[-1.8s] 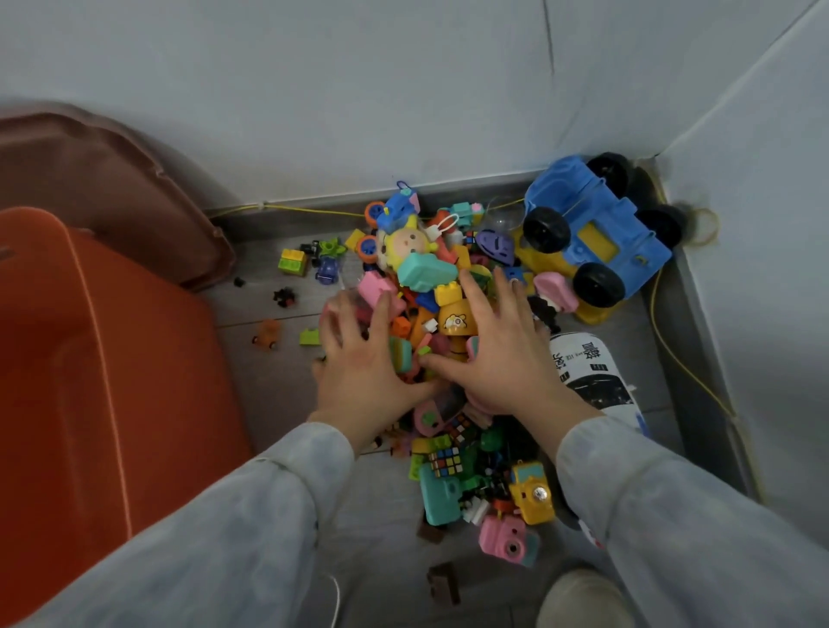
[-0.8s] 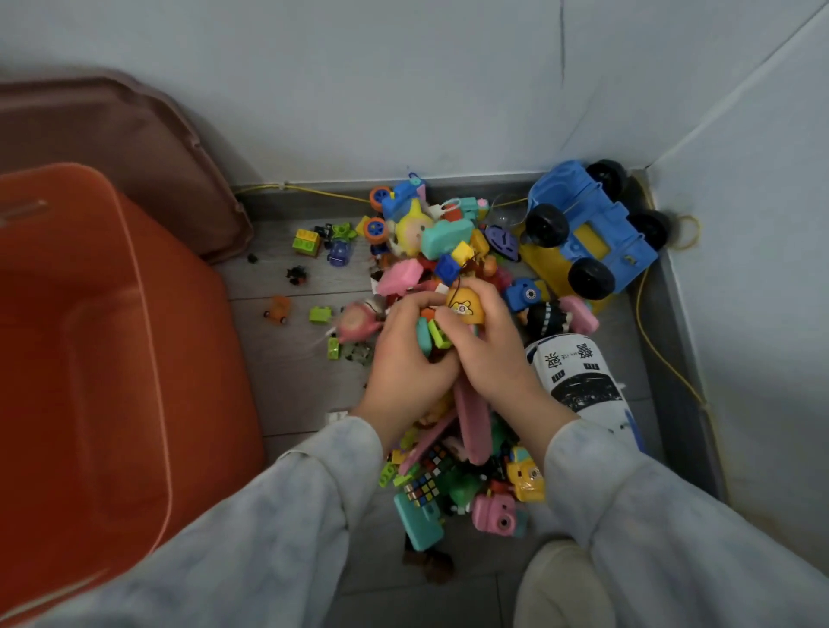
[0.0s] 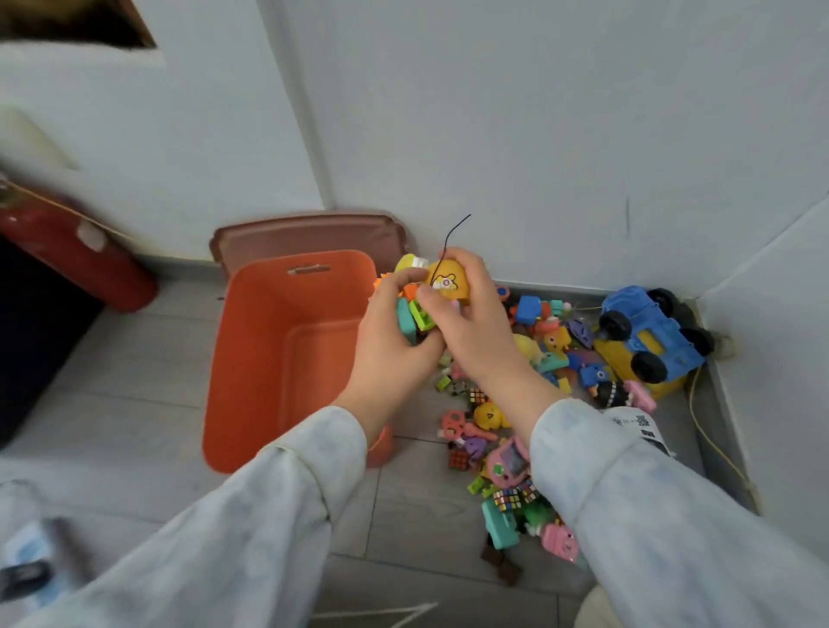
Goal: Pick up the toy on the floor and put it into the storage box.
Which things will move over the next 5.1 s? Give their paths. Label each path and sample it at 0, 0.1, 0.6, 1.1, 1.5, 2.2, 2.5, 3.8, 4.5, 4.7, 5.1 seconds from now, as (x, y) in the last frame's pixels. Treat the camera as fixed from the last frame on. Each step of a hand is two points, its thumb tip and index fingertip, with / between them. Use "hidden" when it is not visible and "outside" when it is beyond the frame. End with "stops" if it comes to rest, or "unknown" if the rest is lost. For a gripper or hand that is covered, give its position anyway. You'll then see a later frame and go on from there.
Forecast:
bunch of toys with orange egg: (426, 298) (389, 299) (329, 372) (274, 408) stops
bunch of toys with pink case and yellow duck: (490, 440) (490, 440) (490, 440) (490, 440) (490, 440) (510, 434) (508, 415) (368, 289) (321, 402) stops
left hand: (452, 313)/(428, 273) (409, 314)/(381, 278) (307, 381)/(275, 322) (338, 368)/(324, 311) (459, 391)/(464, 336) (500, 425)/(465, 396) (511, 396)/(483, 381) (341, 299)/(330, 265) (243, 353)/(257, 334) (258, 342)/(272, 320) (415, 301)/(418, 275)
right hand: (419, 286)/(435, 256) (372, 292)/(390, 256) (271, 342)/(300, 288) (358, 341)/(378, 300) (471, 368)/(495, 328) (520, 428)/(556, 401) (512, 407)/(529, 387) (341, 308)/(364, 248) (269, 362)/(282, 313) (300, 358)/(311, 301) (484, 315)/(484, 254)

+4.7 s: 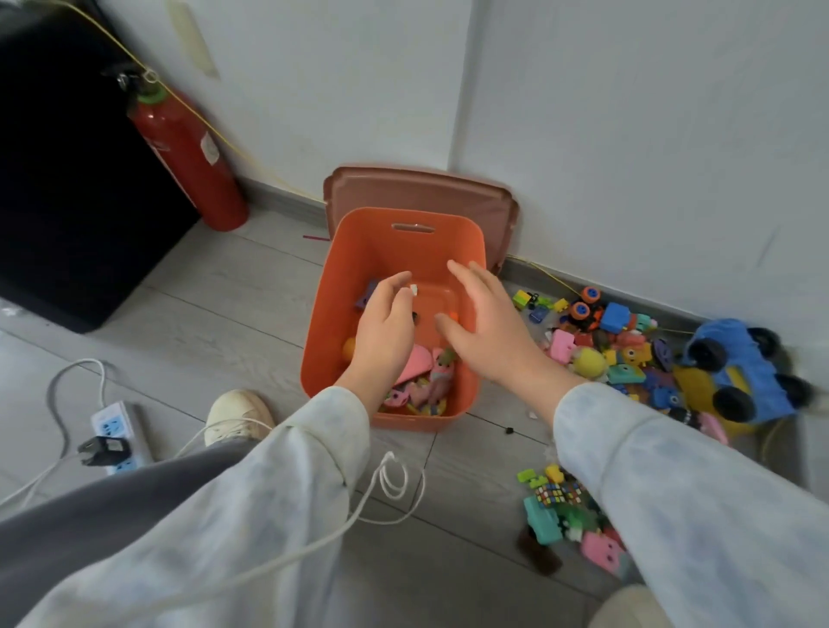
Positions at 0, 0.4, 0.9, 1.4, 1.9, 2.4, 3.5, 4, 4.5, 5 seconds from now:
bunch of toys with yellow-haired doll: (589, 360) (589, 360) (589, 360) (586, 365) (587, 368) (599, 353) (426, 325) (434, 323) (441, 320) (441, 320)
left hand: (401, 286)/(413, 269) (570, 283)/(573, 258) (602, 340)/(596, 318) (580, 343)/(552, 324) (604, 344)/(594, 350) (620, 327)/(612, 329) (381, 271)/(375, 257) (476, 274)/(469, 251) (602, 357)/(596, 332) (596, 508)/(601, 441)
right hand: (436, 312)/(451, 259) (635, 314)/(648, 253) (657, 374)/(681, 334) (626, 363)/(661, 342) (612, 344)/(607, 341) (635, 333)/(623, 323) (417, 277)/(412, 242) (509, 290)/(512, 244) (609, 379)/(624, 330) (595, 551)/(601, 466)

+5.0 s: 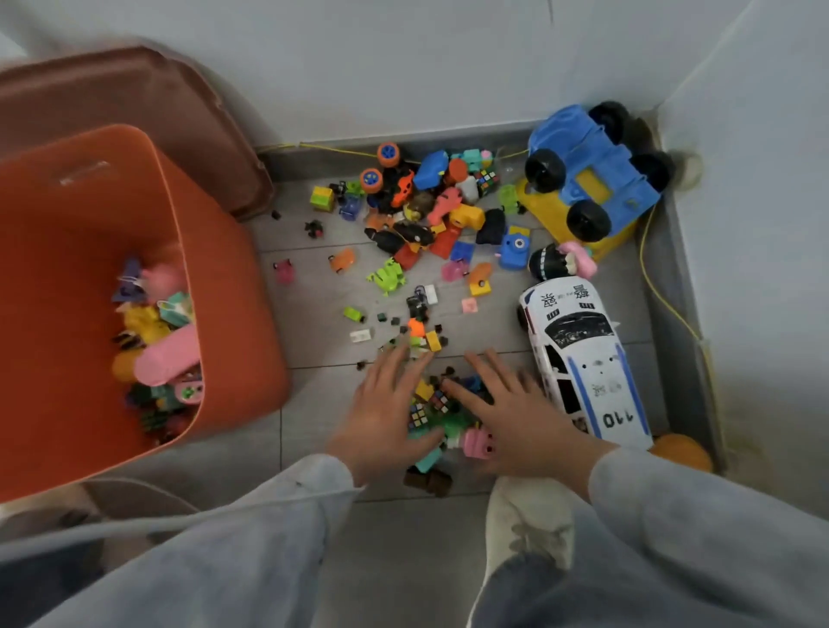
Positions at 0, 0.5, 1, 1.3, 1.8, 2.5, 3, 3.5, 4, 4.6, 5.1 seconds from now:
bunch of small blocks and puzzle cubes: (438, 404) (441, 382) (417, 305) (413, 305) (417, 298) (434, 301) (377, 174) (80, 140) (106, 262) (193, 361) (193, 361)
teal toy camera with brown block: (429, 458) (428, 431) (389, 344) (386, 341) hidden hidden (392, 362) stops
pink and yellow toy cameras: (479, 443) (477, 389) (473, 346) (474, 343) (453, 333) (472, 391) stops
left hand: (445, 428)/(431, 348) (444, 451)/(444, 374) (416, 342)/(369, 287) (410, 326)/(364, 291) (398, 285)/(361, 265) (428, 283)/(429, 291) (336, 157)/(353, 173) outside outside outside (337, 390)/(314, 318)
right hand: (465, 466)/(447, 372) (462, 402)/(457, 340) (455, 384)/(476, 312) (450, 371)/(484, 306) (435, 291)/(467, 241) (425, 288)/(435, 273) (336, 174)/(355, 145) outside outside (53, 308)/(10, 203) (338, 368)/(324, 256)

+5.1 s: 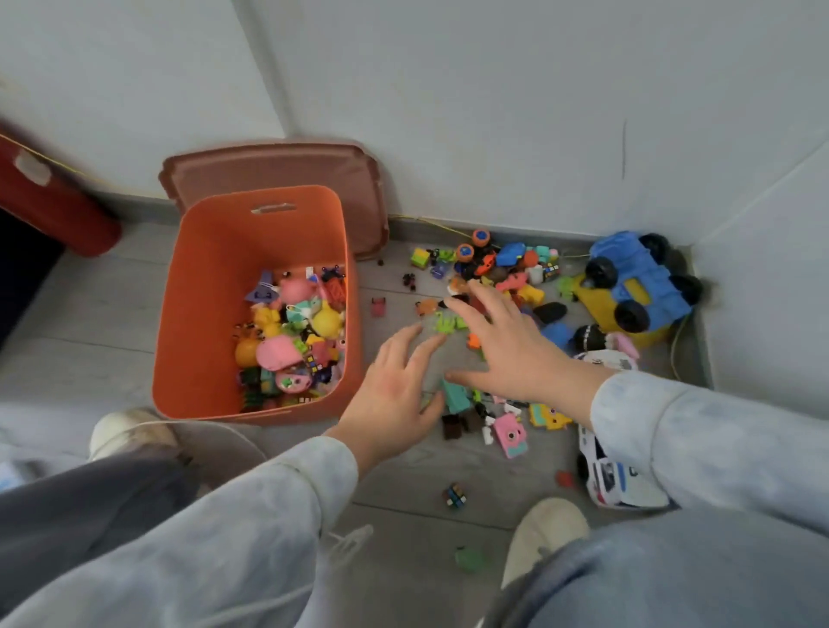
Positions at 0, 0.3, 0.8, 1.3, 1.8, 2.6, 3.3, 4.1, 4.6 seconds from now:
teal toy camera with brown block: (456, 396) (456, 396) (456, 396) (444, 387) (439, 370) (451, 381) (423, 302) (200, 208) (289, 363)
pink and yellow toy cameras: (526, 427) (526, 427) (528, 422) (524, 425) (512, 420) (506, 426) (505, 305) (295, 242) (323, 370)
left hand: (441, 389)/(435, 334) (468, 452)/(467, 387) (474, 568)/(502, 477) (474, 492)/(496, 430) (471, 427)/(472, 375) (455, 402)/(465, 386) (444, 330)/(441, 303) (125, 256)/(129, 194) (169, 294)/(151, 201)
right hand: (445, 373)/(450, 294) (487, 447)/(495, 373) (508, 494)/(504, 419) (515, 502)/(509, 415) (497, 453)/(488, 383) (510, 442)/(514, 395) (517, 330)/(518, 288) (178, 293)/(202, 163) (194, 300)/(246, 172)

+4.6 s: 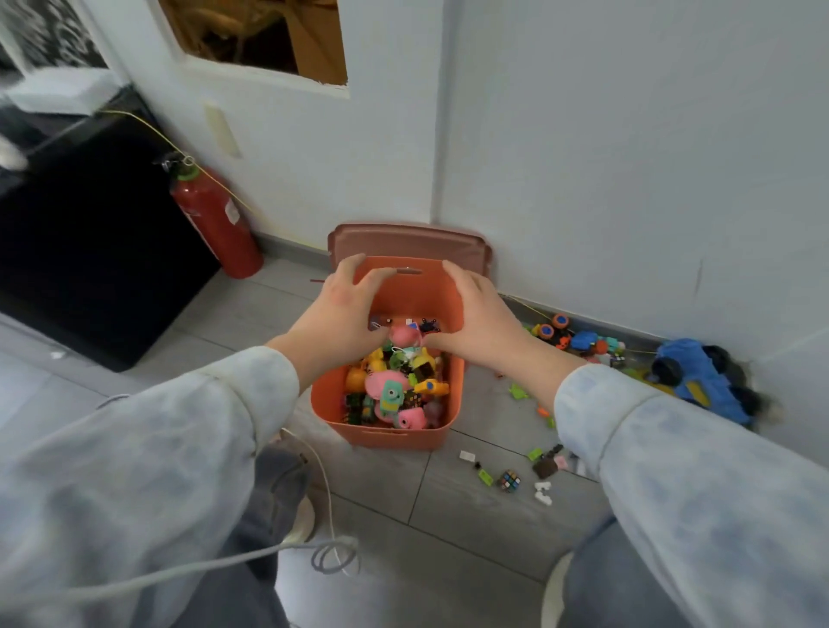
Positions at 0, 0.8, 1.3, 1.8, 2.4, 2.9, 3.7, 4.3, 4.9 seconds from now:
bunch of black, coral and yellow toys: (574, 369) (574, 369) (574, 369) (563, 375) (553, 408) (539, 394) (419, 314) (392, 368) (392, 368)
left hand: (386, 330)/(390, 269) (557, 359)/(561, 313) (554, 382)/(559, 341) (554, 400)/(560, 351) (562, 412)/(556, 386) (555, 390)/(552, 372) (447, 327)/(440, 302) (425, 353)/(416, 302) (538, 365)/(537, 325)
right hand: (414, 339)/(448, 260) (570, 352)/(590, 297) (583, 385)/(603, 340) (569, 389)/(593, 339) (563, 417)/(566, 374) (566, 393)/(561, 375) (463, 312)/(462, 282) (443, 316)/(428, 294) (526, 371)/(530, 339)

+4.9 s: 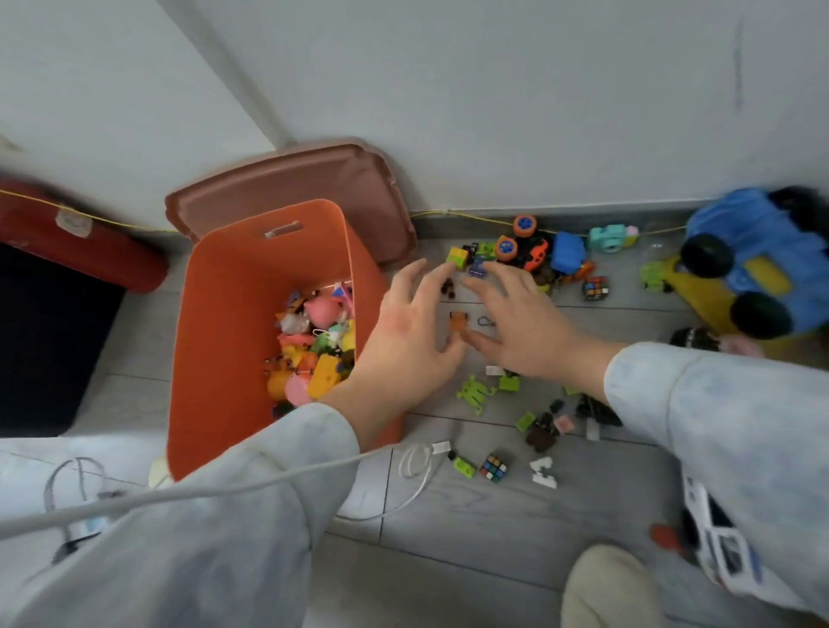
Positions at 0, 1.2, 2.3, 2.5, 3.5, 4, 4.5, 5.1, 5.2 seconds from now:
mini puzzle cube with green pieces: (494, 469) (502, 416) (518, 380) (515, 383) (411, 275) (239, 316) (283, 316) (331, 316) (331, 316)
bunch of black, blue and purple toys: (596, 408) (581, 405) (563, 390) (552, 388) (447, 212) (271, 282) hidden hidden hidden
left hand: (457, 332)/(447, 264) (494, 427)/(493, 377) (522, 403)/(520, 374) (523, 403)/(517, 369) (429, 283)/(410, 251) (256, 325)/(228, 288) (328, 296)/(308, 249) (475, 292)/(469, 246) (479, 300)/(469, 255)
right hand: (463, 332)/(466, 279) (547, 507)/(504, 407) (544, 399)/(546, 346) (540, 397)/(539, 361) (417, 221)/(450, 224) (247, 260)/(240, 231) (353, 263)/(364, 212) (553, 284)/(579, 240) (555, 287)/(582, 240)

